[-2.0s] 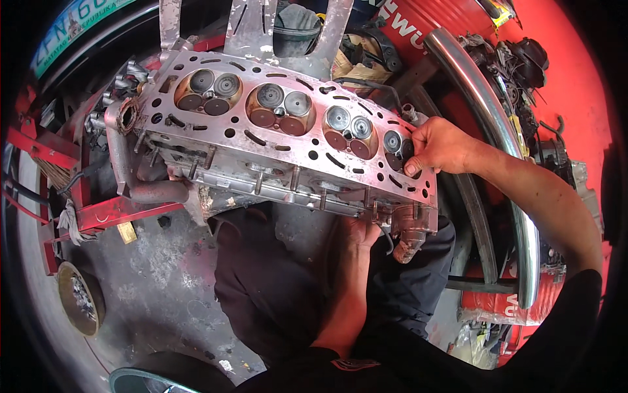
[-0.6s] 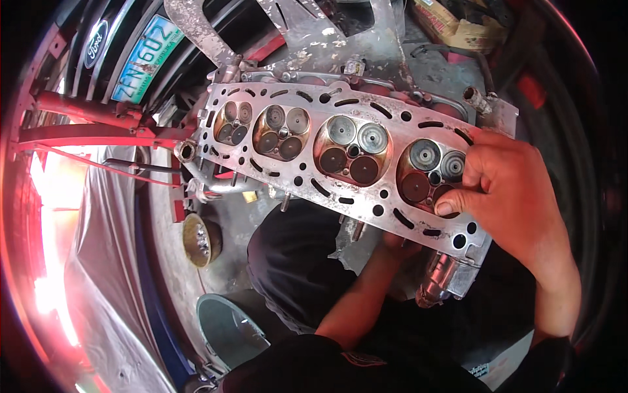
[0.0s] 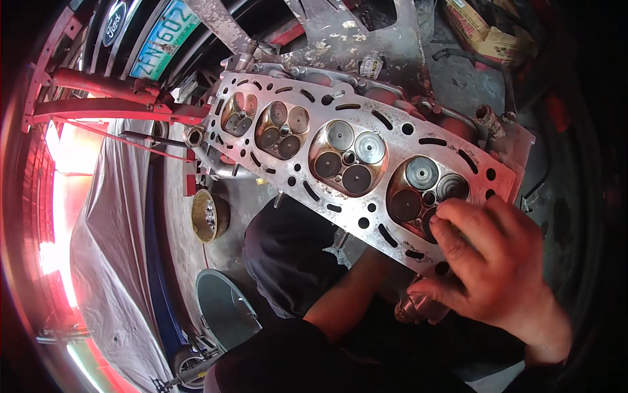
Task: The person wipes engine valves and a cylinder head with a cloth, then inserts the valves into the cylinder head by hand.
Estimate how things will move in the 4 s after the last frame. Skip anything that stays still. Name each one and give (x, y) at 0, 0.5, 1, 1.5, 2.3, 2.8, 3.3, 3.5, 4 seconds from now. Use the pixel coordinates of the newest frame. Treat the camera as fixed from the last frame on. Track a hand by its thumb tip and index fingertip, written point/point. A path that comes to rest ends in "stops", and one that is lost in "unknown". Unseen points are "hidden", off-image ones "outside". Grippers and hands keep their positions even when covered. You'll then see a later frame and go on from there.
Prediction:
left hand: (392, 207)/(414, 196) (385, 201)/(406, 190) (376, 214)/(397, 202) (372, 217)/(392, 205) (407, 195)/(428, 188) (429, 205)/(453, 203) (441, 198)/(475, 193) (442, 199)/(472, 194) (445, 198)/(468, 199)
right hand: (422, 287)/(447, 225) (426, 271)/(448, 227) (427, 270)/(449, 225) (419, 279)/(446, 225) (433, 269)/(452, 228) (441, 229)/(486, 110) (461, 233)/(496, 125) (447, 233)/(490, 122) (456, 233)/(497, 121)

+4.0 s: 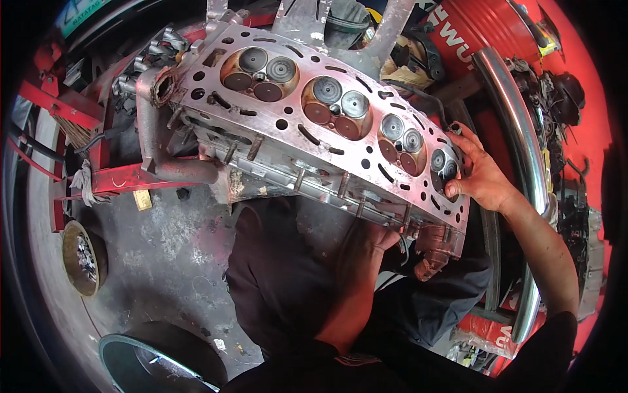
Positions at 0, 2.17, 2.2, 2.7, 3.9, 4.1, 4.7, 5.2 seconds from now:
left hand: (384, 193)/(403, 190) (382, 203)/(396, 192) (382, 203)/(396, 192) (388, 214)/(401, 191) (392, 209)/(399, 194) (387, 198)/(402, 184) (372, 193)/(394, 183) (376, 194)/(394, 182)
right hand: (448, 197)/(446, 132) (442, 190)/(439, 134) stops

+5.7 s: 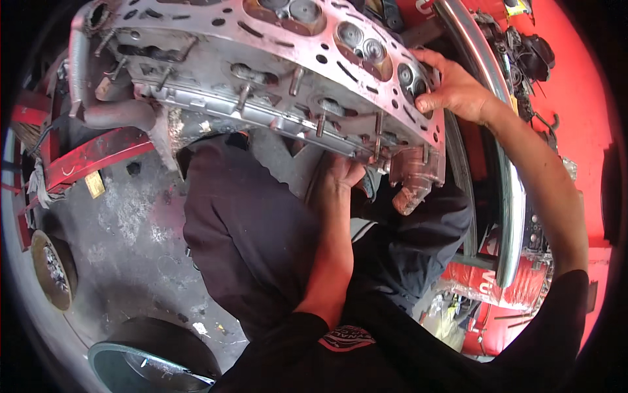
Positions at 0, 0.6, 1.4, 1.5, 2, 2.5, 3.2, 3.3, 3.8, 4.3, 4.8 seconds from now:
thin metal rod: (196, 226) (196, 226) (196, 226) (196, 226) (196, 226) (196, 226) (196, 226) (196, 226) (200, 215) stops
left hand: (343, 129)/(359, 122) (345, 143)/(362, 135) (350, 137)/(364, 122) (343, 137)/(359, 123) (340, 141)/(348, 129) (336, 142)/(340, 131) (398, 192)/(388, 176) (392, 249)/(389, 227) (193, 235)/(191, 233) (194, 230)/(196, 230) (201, 232)/(201, 229)
right hand: (417, 109)/(405, 57) (410, 112)/(405, 56) (411, 116)/(403, 58) (409, 118)/(402, 57) (408, 101)/(407, 56) (379, 179)/(373, 172) (364, 139)/(347, 137) (369, 137)/(352, 136) (372, 140)/(355, 137) (369, 145)/(351, 141) (370, 141)/(349, 137)

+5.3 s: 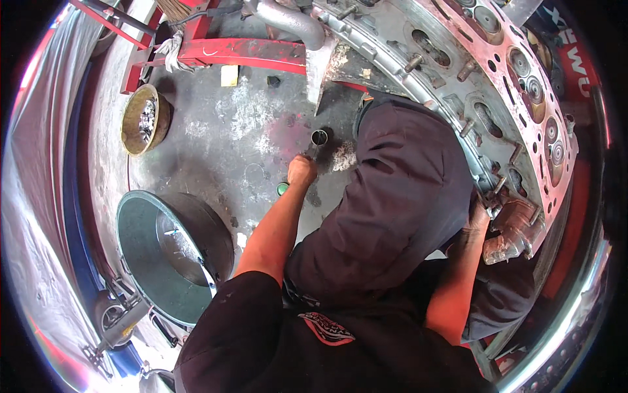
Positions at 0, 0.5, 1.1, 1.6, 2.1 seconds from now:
left hand: (309, 162)/(308, 162) (309, 164)/(308, 163) (314, 162)/(315, 160) (322, 159)/(320, 159) (316, 164)/(313, 164)

